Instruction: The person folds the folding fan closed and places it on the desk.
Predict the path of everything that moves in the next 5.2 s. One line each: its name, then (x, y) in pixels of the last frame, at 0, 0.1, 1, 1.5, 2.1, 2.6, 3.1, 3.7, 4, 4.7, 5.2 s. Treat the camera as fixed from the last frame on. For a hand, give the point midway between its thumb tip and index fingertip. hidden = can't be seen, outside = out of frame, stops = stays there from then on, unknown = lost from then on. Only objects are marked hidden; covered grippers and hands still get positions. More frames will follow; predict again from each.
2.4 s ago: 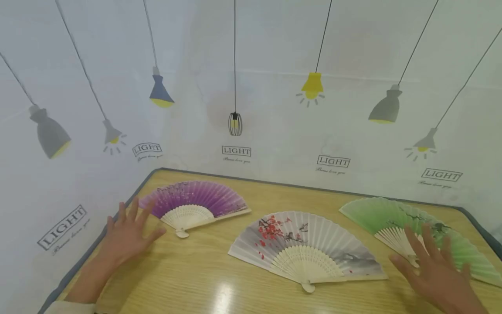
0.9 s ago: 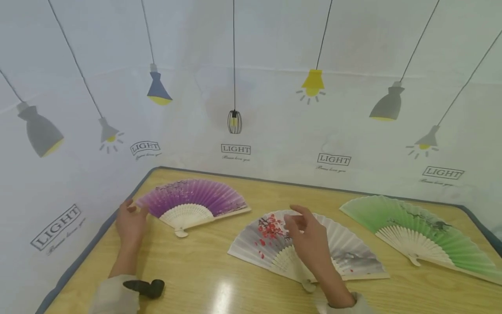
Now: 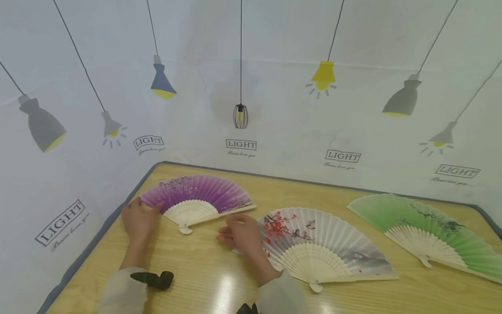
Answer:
purple folding fan: (195, 198) (195, 198) (196, 200) (198, 200) (201, 192) (209, 185) (225, 178) (258, 177) (268, 178) (275, 185) (274, 186)
left hand: (155, 200) (154, 199) (155, 198) (156, 199) (152, 195) (157, 190) (168, 187) (198, 186) (207, 187) (216, 188) (217, 184)
right hand: (230, 213) (227, 213) (219, 212) (221, 212) (224, 204) (237, 198) (257, 195) (301, 195) (313, 197) (321, 201) (318, 195)

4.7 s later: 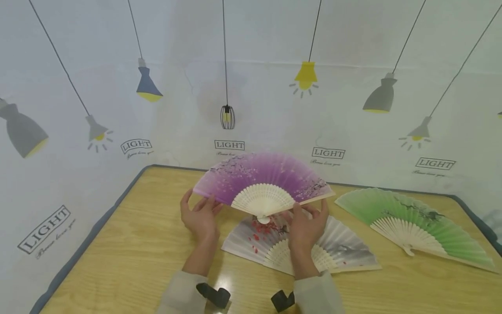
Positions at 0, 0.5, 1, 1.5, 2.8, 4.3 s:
purple folding fan: (263, 183) (262, 185) (263, 186) (265, 193) (262, 200) (261, 211)
left hand: (205, 189) (206, 185) (213, 181) (219, 181) (225, 180) (238, 183)
right hand: (308, 198) (305, 192) (304, 191) (302, 195) (292, 194) (278, 199)

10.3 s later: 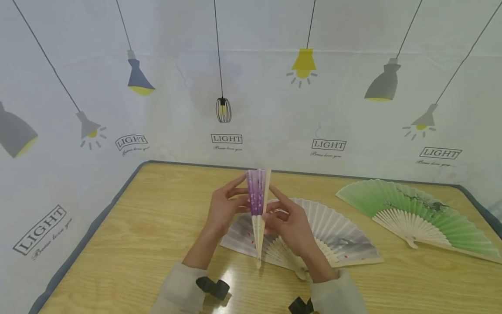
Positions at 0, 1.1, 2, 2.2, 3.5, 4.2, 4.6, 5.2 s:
purple folding fan: (258, 214) (258, 216) (258, 213) (259, 216) (260, 218) (247, 212) (227, 210) (212, 210)
left hand: (248, 183) (251, 184) (249, 183) (251, 184) (255, 187) (248, 189) (230, 191) (216, 193)
right hand: (267, 198) (265, 199) (267, 198) (265, 198) (263, 203) (254, 196) (237, 196) (222, 197)

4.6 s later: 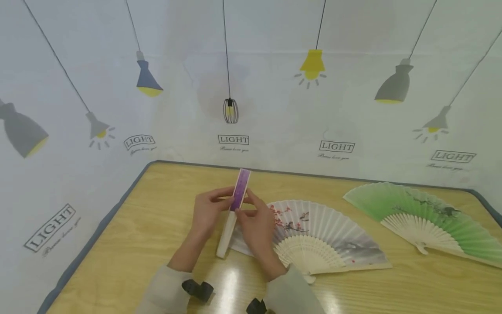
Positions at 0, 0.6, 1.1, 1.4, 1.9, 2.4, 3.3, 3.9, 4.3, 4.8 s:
purple folding fan: (234, 211) (219, 211) (218, 213) stops
left hand: (236, 192) (222, 194) (220, 196) (218, 195) (217, 196) (216, 195) (225, 193) (243, 217) (244, 225) (245, 231)
right hand: (244, 197) (228, 198) (223, 203) (220, 202) (220, 201) (220, 202) (246, 198) (294, 212) (335, 231) (351, 254)

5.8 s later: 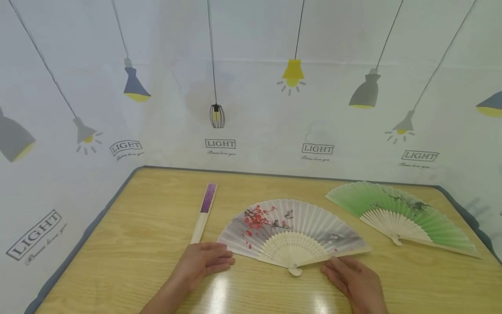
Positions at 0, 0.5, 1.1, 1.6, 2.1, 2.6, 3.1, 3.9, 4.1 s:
gray-white folding fan with red blossoms: (292, 232) (295, 229) (292, 226) (291, 222) (294, 209) (291, 203) (289, 199) (283, 200) (283, 198)
left hand: (228, 242) (233, 248) (239, 244) (240, 232) (239, 218) (236, 216) (232, 214) (228, 211) (227, 209)
right hand: (329, 253) (332, 250) (328, 248) (329, 248) (330, 240) (328, 233) (335, 224) (325, 224) (325, 224)

